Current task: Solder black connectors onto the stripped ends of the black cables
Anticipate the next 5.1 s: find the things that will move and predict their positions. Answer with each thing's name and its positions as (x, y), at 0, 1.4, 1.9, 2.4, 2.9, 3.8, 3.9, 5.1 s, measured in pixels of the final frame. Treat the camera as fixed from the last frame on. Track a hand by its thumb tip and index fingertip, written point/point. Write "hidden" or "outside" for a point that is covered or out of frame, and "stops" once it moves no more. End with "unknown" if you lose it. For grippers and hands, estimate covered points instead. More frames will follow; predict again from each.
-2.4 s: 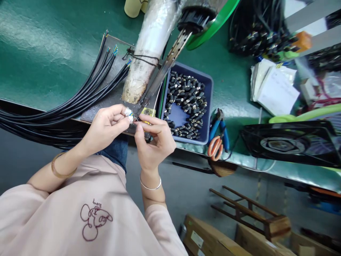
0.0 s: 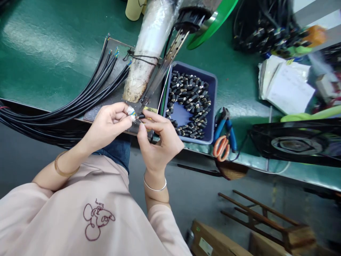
black cable with stripped end: (120, 119) (120, 132) (117, 128) (117, 133) (117, 130) (116, 129) (116, 128) (117, 120)
black connector: (139, 119) (140, 127) (140, 125) (134, 135) (139, 127) (140, 126) (140, 126) (137, 120)
silver solder wire: (163, 92) (161, 99) (159, 101) (156, 105) (160, 104) (157, 100) (157, 100) (158, 98)
left hand: (135, 123)/(131, 122) (130, 131)/(130, 134) (132, 130)/(125, 129) (133, 134)/(127, 134) (133, 132)/(126, 131) (131, 129)/(126, 133) (132, 130)/(125, 133) (132, 120)/(125, 124)
right hand: (141, 125)/(140, 128) (144, 125)/(139, 130) (141, 130)/(139, 122) (137, 135)/(129, 130) (142, 132)/(137, 126) (137, 128)/(136, 125) (137, 128)/(136, 125) (138, 125)/(138, 132)

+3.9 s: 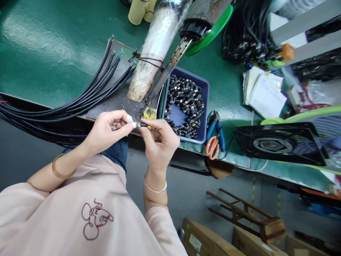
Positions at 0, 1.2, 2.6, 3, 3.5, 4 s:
black cable with stripped end: (120, 125) (122, 118) (124, 116) (125, 115) (124, 121) (123, 123)
black connector: (143, 124) (141, 118) (141, 118) (141, 117) (141, 119) (142, 120)
silver solder wire: (160, 100) (162, 97) (162, 93) (163, 93) (162, 95) (171, 104)
left hand: (136, 127)/(129, 130) (137, 118)/(129, 121) (137, 118)/(129, 120) (138, 117)/(130, 118) (135, 122)/(127, 125) (133, 123)/(127, 127)
right hand: (141, 126)/(139, 123) (141, 124)/(142, 129) (142, 121)/(143, 128) (143, 121)/(143, 126) (140, 125)/(142, 131) (179, 132)/(194, 128)

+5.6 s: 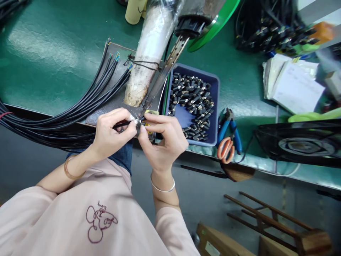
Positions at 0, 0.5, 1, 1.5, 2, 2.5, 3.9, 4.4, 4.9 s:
black cable with stripped end: (122, 124) (121, 126) (121, 125) (121, 129) (118, 139) (117, 139) (115, 134) (117, 132) (118, 128)
black connector: (139, 125) (138, 125) (139, 125) (141, 125) (143, 135) (141, 135) (139, 130) (140, 126) (141, 120)
left hand: (132, 123)/(126, 131) (130, 124)/(125, 132) (131, 124)/(125, 131) (131, 128)/(126, 135) (134, 138)/(132, 139) (131, 139)/(127, 142) (131, 133)/(127, 139) (131, 130)/(128, 135) (132, 124)/(130, 130)
right hand: (142, 126)/(143, 134) (141, 127)/(142, 135) (142, 127)/(143, 135) (142, 130)/(143, 137) (147, 131)/(149, 135) (141, 131)/(143, 136) (141, 133)/(139, 137) (140, 129)/(137, 133) (140, 125)/(140, 130)

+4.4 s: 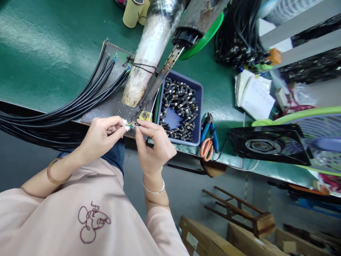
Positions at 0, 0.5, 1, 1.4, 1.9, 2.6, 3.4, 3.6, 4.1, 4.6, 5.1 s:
black cable with stripped end: (113, 131) (115, 127) (114, 128) (115, 129) (118, 124) (117, 123) (117, 124) (117, 124) (116, 130) (129, 126) (129, 122)
black connector: (136, 125) (138, 120) (137, 122) (137, 124) (138, 121) (138, 122) (138, 122) (138, 122) (137, 124) (140, 122) (139, 119)
silver solder wire: (156, 100) (156, 97) (156, 98) (174, 103) (158, 98) (155, 99) (152, 103) (150, 106) (167, 103) (159, 97) (156, 97)
left hand: (128, 129)/(124, 134) (129, 124)/(127, 129) (130, 126)/(126, 129) (131, 127)/(125, 130) (131, 124)/(126, 128) (133, 126)/(126, 129) (133, 127)/(126, 129) (134, 128)/(127, 130) (127, 127)/(128, 130) (131, 125)/(132, 129) (131, 124)/(132, 128)
right hand: (137, 129)/(134, 132) (137, 125)/(136, 130) (135, 128)/(135, 135) (185, 144)/(199, 139) (137, 128)/(138, 131) (136, 131)/(135, 136) (136, 129)/(136, 134) (137, 129)/(136, 134) (174, 137)/(185, 134) (138, 128)/(138, 130) (136, 126)/(137, 128)

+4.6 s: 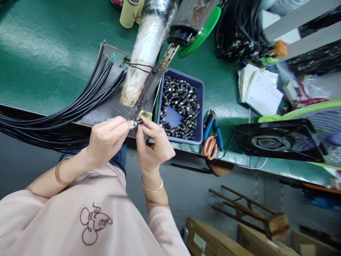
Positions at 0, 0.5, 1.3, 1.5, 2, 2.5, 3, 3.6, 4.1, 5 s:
black cable with stripped end: (128, 127) (127, 123) (126, 126) (126, 128) (127, 123) (128, 125) (119, 153) hidden hidden hidden
black connector: (139, 122) (138, 119) (135, 122) (136, 124) (136, 120) (137, 121) (131, 152) hidden hidden hidden
silver solder wire: (157, 96) (154, 96) (151, 105) (151, 104) (156, 95) (148, 105) (163, 99) (164, 104) (191, 118) (193, 85)
left hand: (129, 125)/(131, 129) (130, 124)/(131, 128) (128, 126)/(129, 131) (127, 129)/(128, 134) (126, 123)/(131, 124) (126, 127)/(131, 126) (123, 152)/(122, 157) (95, 114)/(92, 106) (89, 94)/(90, 87) (79, 107)/(72, 101)
right hand: (137, 128)/(137, 130) (135, 126)/(136, 129) (133, 129)/(133, 136) (134, 132)/(135, 136) (135, 124)/(135, 128) (134, 129)/(135, 132) (174, 133)/(171, 132) (160, 138)/(158, 139) (121, 201)/(122, 197) (178, 136)/(176, 143)

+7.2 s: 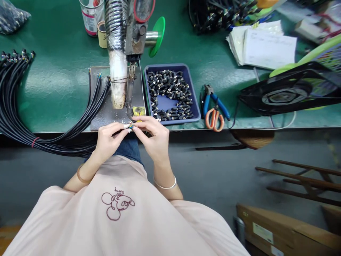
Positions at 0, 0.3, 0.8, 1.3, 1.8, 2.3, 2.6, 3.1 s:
black cable with stripped end: (119, 131) (123, 132) (116, 131) (117, 131) (118, 127) (117, 123) stops
black connector: (134, 126) (137, 128) (144, 123) (140, 123) (132, 122) (130, 118) stops
left hand: (130, 129)/(131, 131) (132, 130)/(133, 133) (132, 129)/(125, 131) (132, 129)/(125, 131) (133, 126)/(127, 126) (130, 123)/(126, 122) stops
right hand: (134, 127)/(131, 128) (135, 129)/(136, 133) (146, 128)/(141, 128) (143, 125)/(144, 128) (134, 125)/(134, 129) (133, 121)/(132, 126) (133, 120)/(131, 126) (134, 123)/(133, 130)

